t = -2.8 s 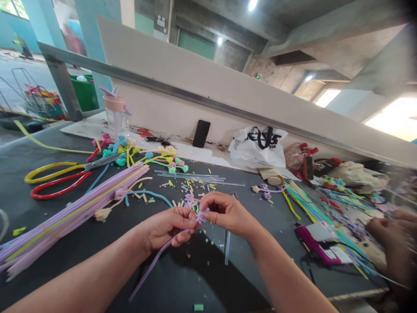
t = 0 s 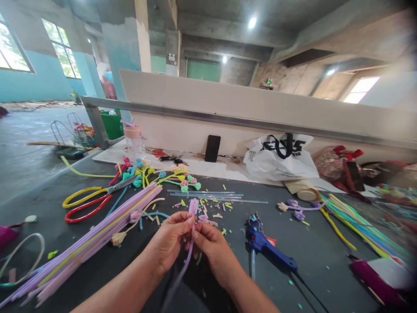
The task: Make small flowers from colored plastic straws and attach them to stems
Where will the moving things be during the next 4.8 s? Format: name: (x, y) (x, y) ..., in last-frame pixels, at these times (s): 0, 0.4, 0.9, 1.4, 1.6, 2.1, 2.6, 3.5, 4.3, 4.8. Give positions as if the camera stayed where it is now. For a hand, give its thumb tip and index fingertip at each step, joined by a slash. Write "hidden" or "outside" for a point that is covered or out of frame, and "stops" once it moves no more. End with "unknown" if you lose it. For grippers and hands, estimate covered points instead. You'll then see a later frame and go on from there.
purple straw flower with long stem: (194, 209) (191, 206) (190, 204) (190, 205) (189, 205) (192, 207) (191, 208) (200, 219) stops
blue hot glue gun: (263, 244) (263, 244) (263, 244) (263, 244) (263, 244) (261, 244) (263, 240) (220, 269) stops
left hand: (196, 220)/(192, 221) (194, 215)/(190, 222) (191, 215)/(191, 216) (191, 216)/(191, 218) (189, 215)/(189, 217) (191, 220)/(192, 219) (191, 219)/(192, 219) (201, 226)/(195, 233) (203, 226)/(197, 235) (199, 229)/(195, 234)
right hand: (192, 231)/(192, 238) (186, 246)/(186, 253) (192, 245)/(197, 256) (201, 233)/(199, 242) (208, 225)/(207, 234) (280, 256)/(270, 236) (272, 254)/(264, 241) (221, 270)/(224, 272) (223, 269)/(228, 278) (225, 269)/(230, 280)

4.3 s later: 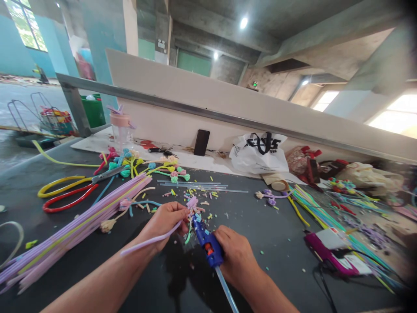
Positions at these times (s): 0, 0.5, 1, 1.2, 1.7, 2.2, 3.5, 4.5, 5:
purple straw flower with long stem: (192, 203) (191, 202) (191, 202) (191, 201) (193, 205) (195, 208) (196, 204) (198, 202) (201, 203)
blue hot glue gun: (209, 244) (210, 245) (211, 246) (213, 247) (222, 252) (214, 253) (226, 234) (245, 221) (245, 221)
left hand: (194, 209)/(189, 216) (190, 212)/(187, 215) (186, 215)/(185, 213) (185, 213)/(184, 212) (188, 211)/(184, 220) (186, 219)/(186, 225) (187, 211)/(189, 217) (180, 210)/(190, 204) (186, 210)/(193, 206)
right hand: (210, 243)/(214, 250) (212, 242)/(216, 251) (213, 243)/(217, 253) (214, 243)/(217, 253) (221, 252)/(226, 260) (217, 254)/(220, 262) (235, 239)/(232, 235) (212, 208)/(207, 196) (209, 208)/(204, 199)

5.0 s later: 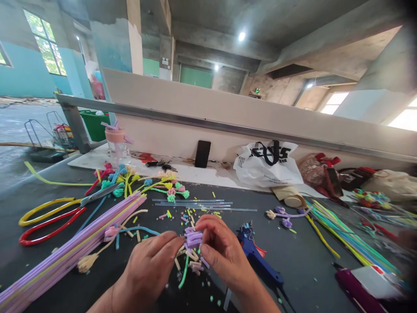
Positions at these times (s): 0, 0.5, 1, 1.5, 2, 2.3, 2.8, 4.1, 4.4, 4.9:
purple straw flower with long stem: (194, 238) (191, 240) (189, 240) (189, 242) (189, 241) (189, 243) (189, 242) (185, 248) stops
left hand: (174, 248)/(185, 242) (175, 250)/(186, 242) (177, 252)/(188, 245) (179, 251)/(188, 247) (179, 252)/(189, 250) (180, 254)/(190, 253) (182, 252)/(189, 252) (181, 257)/(187, 251) (180, 260)/(185, 253) (181, 255)/(182, 254)
right hand: (202, 247)/(197, 232) (199, 242)/(197, 240) (197, 243)/(198, 245) (198, 245)/(197, 246) (198, 246)/(194, 244) (197, 246)/(196, 248) (196, 247)/(195, 244) (189, 248)/(191, 241) (187, 249)/(189, 242) (188, 249)/(188, 244)

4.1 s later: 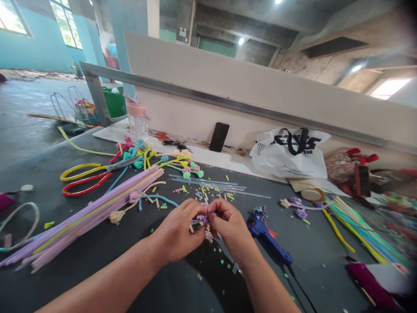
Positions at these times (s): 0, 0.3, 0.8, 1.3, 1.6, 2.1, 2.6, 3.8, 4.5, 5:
left hand: (200, 225)/(207, 220) (199, 227)/(205, 222) (200, 223)/(202, 222) (198, 220)/(200, 219) (201, 214)/(199, 216) (198, 207)/(197, 211) (204, 214)/(206, 219) (200, 229)/(203, 222) (207, 223)/(204, 218) (207, 225)/(199, 233)
right hand: (208, 218)/(210, 213) (206, 219)/(208, 214) (207, 220)/(207, 215) (203, 219)/(205, 215) (216, 204)/(207, 207) (216, 204)/(214, 212) (206, 221)/(203, 208) (207, 222)/(208, 217) (206, 223)/(210, 218) (209, 222)/(215, 218)

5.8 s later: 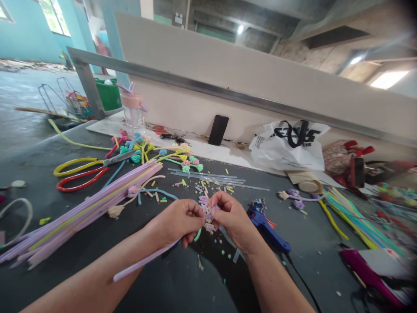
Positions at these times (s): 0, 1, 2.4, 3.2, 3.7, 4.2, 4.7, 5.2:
purple straw flower with long stem: (207, 210) (202, 205) (238, 181) (257, 182) (252, 183) (247, 184) stops
left hand: (206, 221)/(204, 222) (196, 213)/(195, 209) (240, 188)/(222, 190) (236, 164)/(227, 170) (246, 180)/(245, 183) (248, 188)/(246, 191) (250, 189)/(248, 194) (248, 189)/(248, 190)
right hand: (210, 214)/(213, 207) (223, 194)/(222, 190) (245, 199)/(235, 201) (253, 191)/(249, 197) (251, 195)/(247, 201) (251, 197)/(244, 205) (247, 196)/(242, 204) (247, 193)/(241, 200)

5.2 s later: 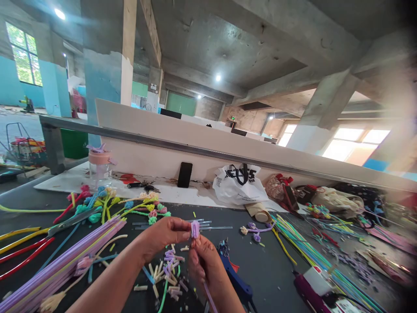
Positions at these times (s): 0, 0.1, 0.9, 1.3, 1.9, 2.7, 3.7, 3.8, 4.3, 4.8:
purple straw flower with long stem: (195, 230) (194, 229) (190, 229) (187, 230) (183, 235) (184, 237) (187, 234) (188, 233) (187, 233) (183, 238)
left hand: (194, 236)/(198, 236) (192, 233)/(194, 231) (194, 235)/(193, 234) (191, 235)/(191, 225) (185, 238)/(186, 235) (183, 239)/(185, 238) (187, 231)/(187, 229) (186, 229)/(187, 227) (186, 240)/(194, 226) (183, 242)/(186, 240)
right hand: (197, 238)/(194, 247) (197, 237)/(196, 245) (195, 237)/(196, 242) (191, 238)/(192, 245) (189, 241)/(188, 247) (188, 242)/(187, 248) (192, 237)/(192, 243) (193, 237)/(193, 244) (193, 238)/(192, 246) (190, 240)/(190, 248)

